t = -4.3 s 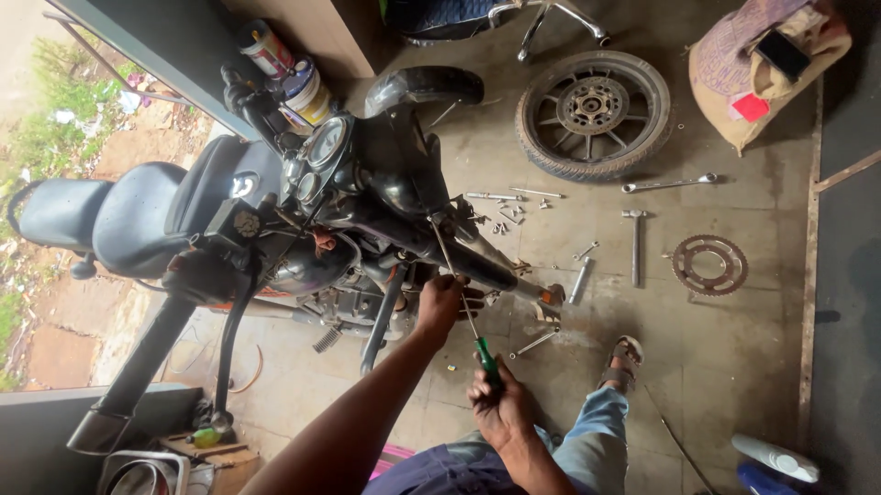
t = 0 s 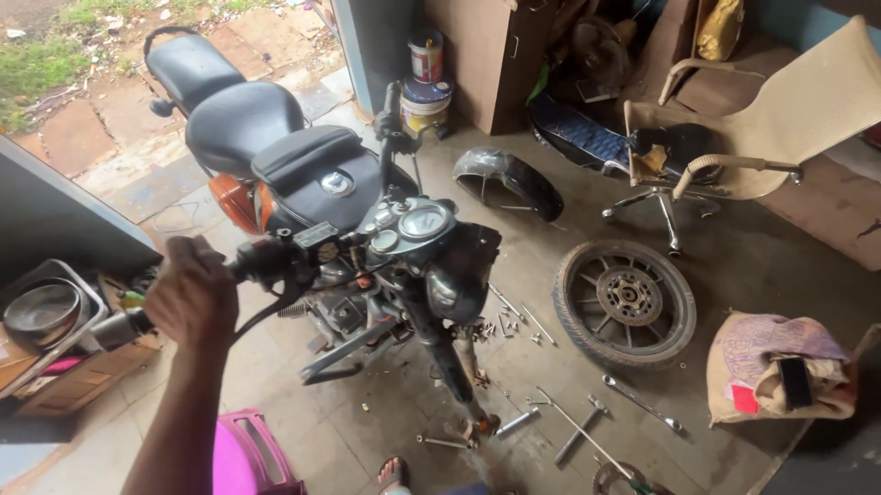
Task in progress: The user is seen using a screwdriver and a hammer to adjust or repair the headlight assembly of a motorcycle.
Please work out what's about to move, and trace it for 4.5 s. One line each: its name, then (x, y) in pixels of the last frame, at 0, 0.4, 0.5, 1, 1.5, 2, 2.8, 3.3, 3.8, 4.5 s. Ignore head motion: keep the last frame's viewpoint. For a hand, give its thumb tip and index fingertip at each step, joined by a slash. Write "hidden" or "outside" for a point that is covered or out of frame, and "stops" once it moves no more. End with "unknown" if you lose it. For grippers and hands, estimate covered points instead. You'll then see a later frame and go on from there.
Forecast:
long green-handled screwdriver: hidden (617, 455) (615, 463) (522, 323) (495, 368) (485, 381) (457, 370) (404, 283) (476, 255) (433, 244)
motorcycle handlebar with speedometer and headlight housing: (423, 223) (411, 222) (410, 220) (407, 223) (412, 226) (422, 231) (447, 253) (440, 253) (427, 237) (430, 246)
left hand: (193, 244)/(201, 261) (215, 241)/(217, 268) (223, 241)/(220, 265) (231, 252)/(228, 271) (237, 249)/(234, 264) (237, 231)/(236, 246) (289, 150)/(285, 157) (246, 169)/(251, 173) (207, 208)/(213, 208) (235, 184)/(243, 186)

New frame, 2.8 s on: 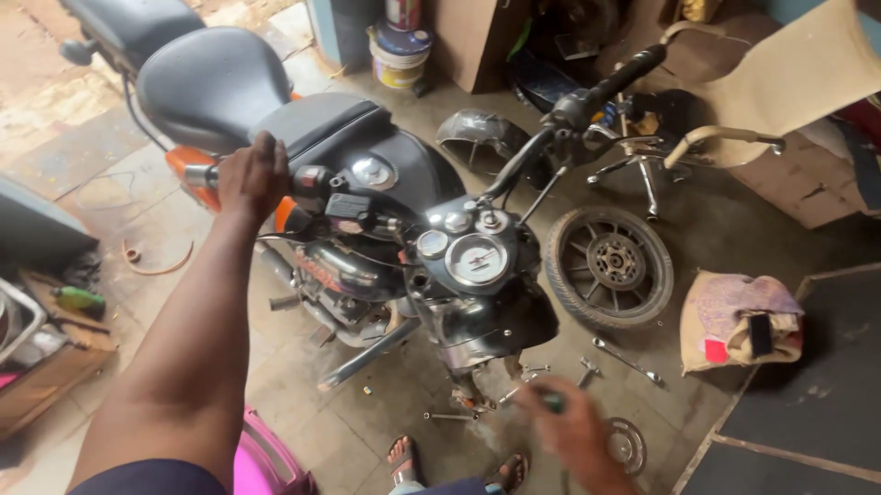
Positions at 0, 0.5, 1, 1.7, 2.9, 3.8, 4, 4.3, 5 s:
long green-handled screwdriver: (527, 404) (612, 394) (667, 337) (616, 326) (521, 390) (532, 395) (554, 340) (531, 367) (527, 395)
motorcycle handlebar with speedometer and headlight housing: (476, 260) (470, 261) (458, 246) (456, 252) (451, 266) (459, 264) (459, 262) stops
left hand: (278, 142)/(270, 149) (226, 171)/(230, 174) (186, 231)/(192, 228) (212, 191)/(220, 192) (231, 170)/(248, 179) (236, 171)/(253, 180) stops
right hand: (519, 390)/(517, 396) (759, 326)/(654, 343) (759, 229)/(670, 266) (730, 215)/(637, 261) (503, 426)/(492, 409) (528, 375)/(533, 351) (577, 341)/(585, 282) (546, 396)/(533, 360) (583, 314)/(583, 350)

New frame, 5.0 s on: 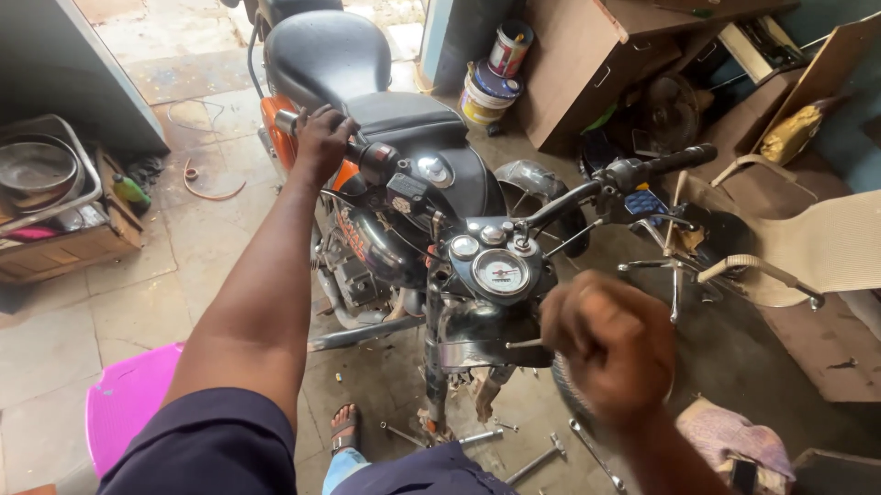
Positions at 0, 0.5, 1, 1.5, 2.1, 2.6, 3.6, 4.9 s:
long green-handled screwdriver: (551, 341) (559, 337) (540, 350) (538, 345) (506, 354) (517, 354) (509, 363) (474, 371)
right hand: (628, 281)/(612, 322) (662, 287)/(642, 329) (617, 303)/(615, 353) (648, 305)/(621, 348) (587, 341)/(589, 382) (624, 323)/(600, 356) (561, 348)/(585, 378) (538, 397)/(557, 409)

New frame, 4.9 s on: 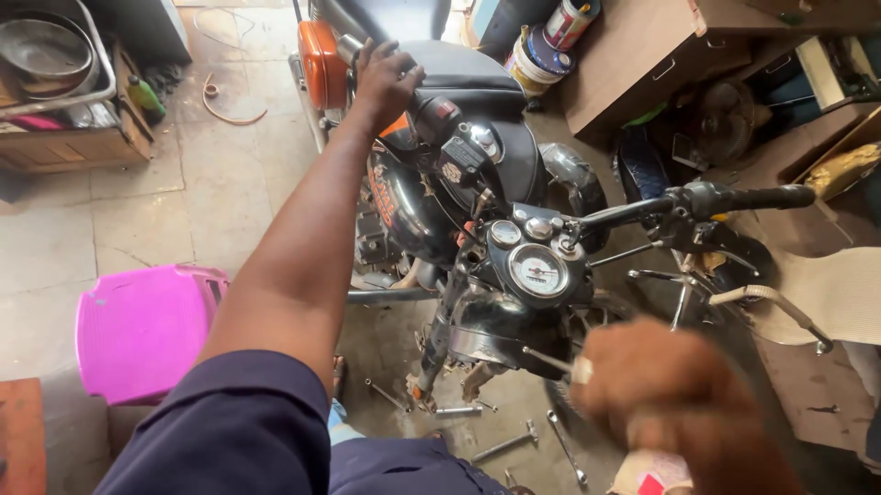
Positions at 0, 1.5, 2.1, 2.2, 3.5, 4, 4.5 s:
long green-handled screwdriver: (571, 368) (587, 359) (603, 345) (597, 343) (693, 319) (714, 318) (662, 284)
motorcycle handlebar with speedometer and headlight housing: (538, 271) (536, 268) (534, 271) (532, 269) (585, 266) (590, 267) (547, 248)
left hand: (420, 72)/(415, 74) (420, 69)/(416, 74) (420, 73)/(416, 75) (416, 72)/(412, 76) (371, 66)/(374, 74) (329, 79)/(317, 61) (429, 37)/(430, 23)
right hand: (667, 416)/(662, 428) (703, 363)/(674, 379) (713, 337)/(711, 378) (688, 328)/(677, 361) (686, 256)/(713, 285) (703, 261)/(727, 288) (664, 236)/(696, 267)

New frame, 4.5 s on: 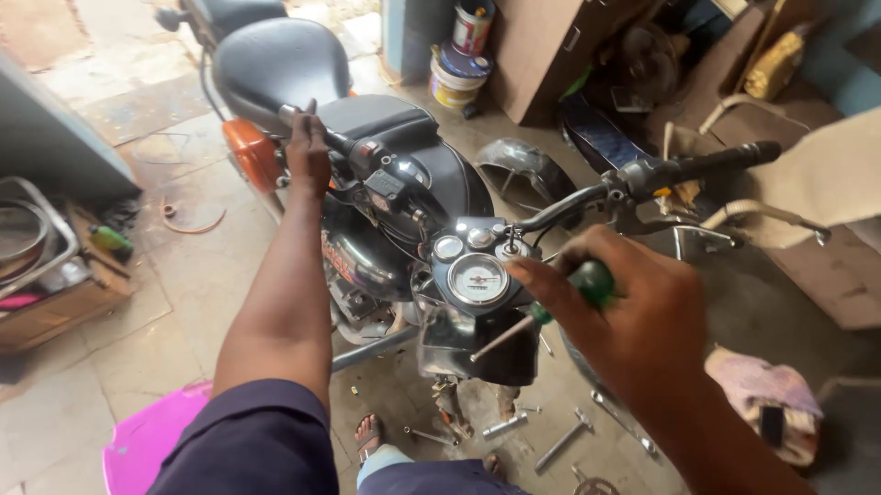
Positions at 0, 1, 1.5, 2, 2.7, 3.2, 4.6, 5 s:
long green-handled screwdriver: (542, 312) (619, 271) (679, 269) (668, 273) (674, 275) (707, 311) (709, 299) (696, 308)
motorcycle handlebar with speedometer and headlight housing: (476, 279) (537, 285) (582, 299) (569, 300) (622, 288) (603, 297) (606, 302) (606, 304)
left hand: (315, 117)/(314, 102) (426, 378)/(439, 380) (532, 379)/(537, 377) (514, 349)/(525, 354) (519, 352)/(531, 352) (489, 342)/(523, 362) (497, 338)/(535, 347) (502, 338)/(535, 346)
right hand: (522, 269)/(572, 281) (590, 206)/(634, 234) (648, 208)/(674, 225) (644, 206)/(655, 229) (666, 199)/(649, 212) (702, 209)/(693, 252) (733, 196)/(699, 238) (714, 204)/(722, 244)

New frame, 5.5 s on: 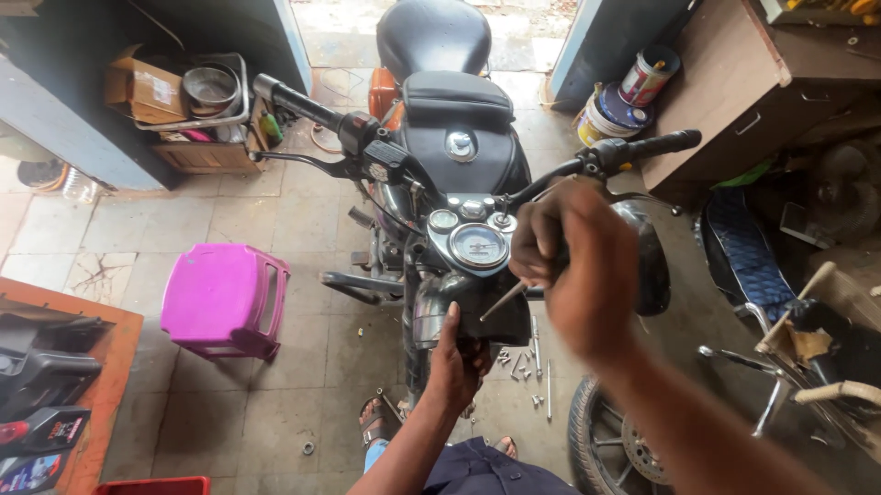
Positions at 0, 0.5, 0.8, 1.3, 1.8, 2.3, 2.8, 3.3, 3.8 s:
long green-handled screwdriver: (527, 281) (530, 293) (491, 271) (461, 301) (443, 285) (476, 301) (473, 314) (489, 305) (482, 315)
left hand: (450, 310)/(474, 333) (435, 305)/(460, 327) (412, 302)/(429, 335) (428, 310)/(457, 334) (433, 312)/(455, 348) (437, 319)/(460, 344) stops
right hand: (558, 207)/(554, 252) (607, 213)/(614, 256) (535, 195)/(518, 229) (494, 204)/(521, 254) (448, 211)/(452, 247) (520, 205)/(535, 256) (542, 213)/(533, 269) (569, 215)/(540, 262) (551, 222)/(562, 282)

